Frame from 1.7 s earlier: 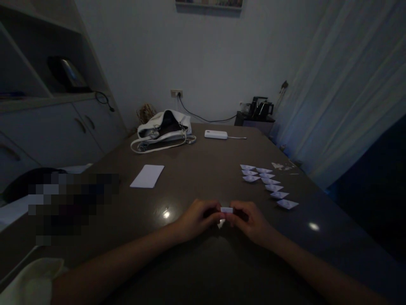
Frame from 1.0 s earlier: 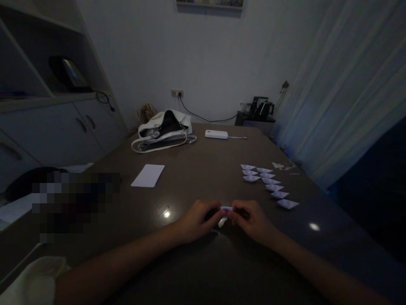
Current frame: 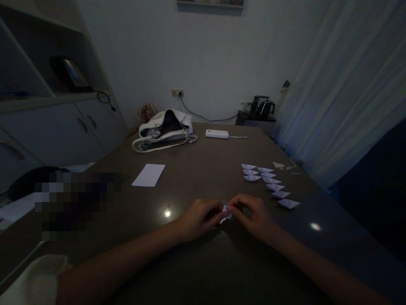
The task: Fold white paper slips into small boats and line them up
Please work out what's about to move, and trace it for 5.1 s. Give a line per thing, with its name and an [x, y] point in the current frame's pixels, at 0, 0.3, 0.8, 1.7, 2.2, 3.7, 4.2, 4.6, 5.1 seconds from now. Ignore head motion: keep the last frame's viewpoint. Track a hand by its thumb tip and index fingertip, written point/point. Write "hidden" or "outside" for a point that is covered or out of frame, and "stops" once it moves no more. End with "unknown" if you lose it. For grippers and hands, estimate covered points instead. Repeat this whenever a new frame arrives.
left hand: [226, 215]/[222, 219] [224, 215]/[223, 216] [223, 213]/[222, 214] [223, 213]/[221, 210] [222, 212]/[219, 209] [225, 212]/[215, 213] [224, 210]/[221, 211] [216, 209]/[220, 210] [223, 207]/[220, 211]
right hand: [228, 208]/[228, 212] [227, 211]/[227, 214] [227, 211]/[226, 214] [232, 203]/[232, 205] [235, 202]/[235, 203] [226, 213]/[226, 211] [227, 207]/[228, 208] [231, 211]/[226, 206] [228, 206]/[229, 210]

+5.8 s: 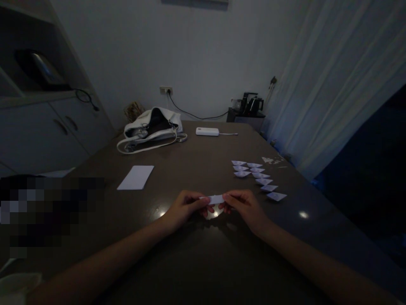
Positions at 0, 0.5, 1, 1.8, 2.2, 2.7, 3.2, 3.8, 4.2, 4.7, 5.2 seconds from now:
white paper boat: [216, 200] [216, 200] [215, 202] [214, 204] [216, 203] [215, 205] [215, 205] [215, 207] [215, 210] [215, 201] [212, 202]
left hand: [212, 199]/[213, 211] [211, 198]/[213, 213] [214, 204]/[213, 210] [213, 202]/[215, 212] [216, 207]/[215, 208] [216, 214]/[215, 207] [216, 216]/[213, 208] [217, 218]/[212, 210] [217, 216]/[213, 210] [211, 207]/[216, 202] [208, 206]/[215, 201]
right hand: [222, 195]/[220, 207] [224, 193]/[222, 206] [217, 204]/[222, 211] [217, 202]/[217, 204] [216, 206]/[214, 203] [215, 208]/[212, 204] [214, 209]/[212, 205] [213, 211]/[214, 207] [214, 205]/[218, 210] [218, 200]/[218, 205] [220, 204]/[216, 204]

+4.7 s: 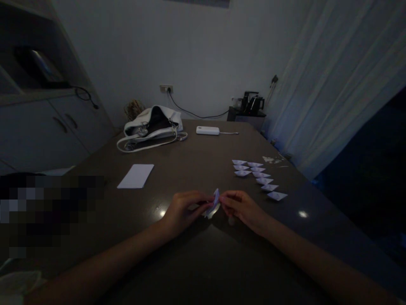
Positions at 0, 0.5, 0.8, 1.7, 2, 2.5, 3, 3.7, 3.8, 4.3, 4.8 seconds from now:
white paper boat: [215, 201] [213, 201] [211, 199] [209, 199] [205, 199] [207, 200] [208, 199] [216, 202] [216, 203] [212, 201] [217, 207]
left hand: [211, 206]/[216, 202] [208, 205]/[215, 200] [207, 203]/[213, 198] [206, 201]/[211, 198] [203, 198]/[206, 200] [206, 199]/[205, 203] [204, 198]/[206, 201] [212, 204]/[213, 192] [215, 206]/[215, 195] [215, 206]/[217, 200] [216, 207]/[219, 204]
right hand: [219, 199]/[218, 204] [220, 203]/[216, 203] [223, 200]/[215, 200] [224, 202]/[213, 199] [225, 208]/[207, 198] [224, 205]/[209, 200] [224, 204]/[212, 200] [223, 199]/[219, 200] [221, 202]/[219, 202] [221, 195]/[219, 196] [224, 196]/[222, 199]

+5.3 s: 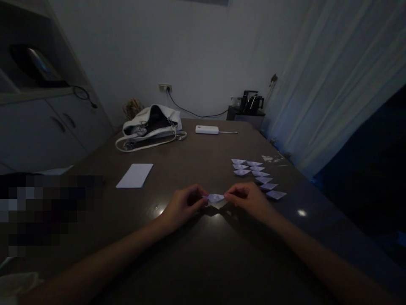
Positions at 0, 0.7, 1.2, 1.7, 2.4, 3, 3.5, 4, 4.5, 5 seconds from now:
white paper boat: [216, 199] [243, 173] [243, 177] stops
left hand: [208, 200]/[208, 199] [208, 200]/[210, 199] [207, 201]/[210, 201] [208, 201]/[210, 202] [205, 202]/[210, 204] [195, 190]/[198, 187] [149, 180]/[142, 167] [134, 187]/[138, 177] [148, 178]/[141, 179] [146, 180]/[140, 177]
right hand: [224, 196]/[224, 200] [252, 172]/[253, 173] [253, 175]/[253, 176] [253, 174]/[252, 175] [263, 165]/[258, 165] [269, 163]/[264, 163] [238, 192]/[231, 194] [236, 189]/[231, 188] [233, 192]/[228, 193] [232, 192]/[227, 194]

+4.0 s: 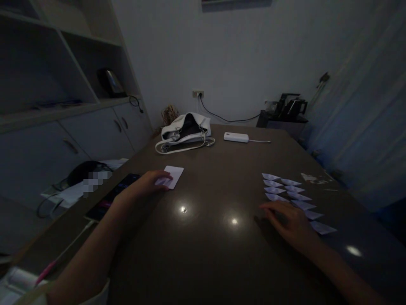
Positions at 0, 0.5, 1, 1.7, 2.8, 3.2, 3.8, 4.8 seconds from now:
white paper slip: hidden [174, 174] [174, 174] [173, 176] [170, 178] [171, 178] [204, 180] [236, 234]
left hand: [167, 187]/[171, 179] [179, 182]/[173, 181] [177, 183]/[173, 179] [174, 182]/[171, 181] [164, 191]/[169, 186] [165, 185]/[168, 185] [202, 190]/[205, 187] [230, 238]/[232, 239]
right hand: [268, 210]/[261, 208] [263, 213]/[257, 212] [262, 213]/[256, 213] [261, 214]/[255, 213] [261, 213]/[255, 213] [262, 213]/[256, 214] [260, 212]/[253, 211] [246, 235]/[249, 246]

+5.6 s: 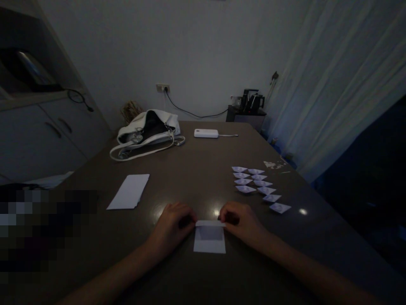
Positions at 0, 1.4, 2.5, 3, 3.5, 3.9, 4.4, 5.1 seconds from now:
white paper slip: [209, 236] [207, 224] [208, 225] [208, 225] [208, 225] [209, 225] [210, 226] [213, 226]
left hand: [192, 222]/[195, 222] [198, 235]/[200, 225] [198, 236]/[198, 232] [198, 236]/[199, 231] [198, 235]/[199, 232] [198, 235]/[199, 231] [198, 235]/[199, 231] [205, 231]/[210, 215]
right hand: [223, 223]/[222, 223] [221, 235]/[215, 230] [221, 236]/[217, 235] [220, 236]/[216, 233] [220, 236]/[216, 233] [221, 236]/[208, 226] [224, 232]/[210, 222] [229, 232]/[217, 225]

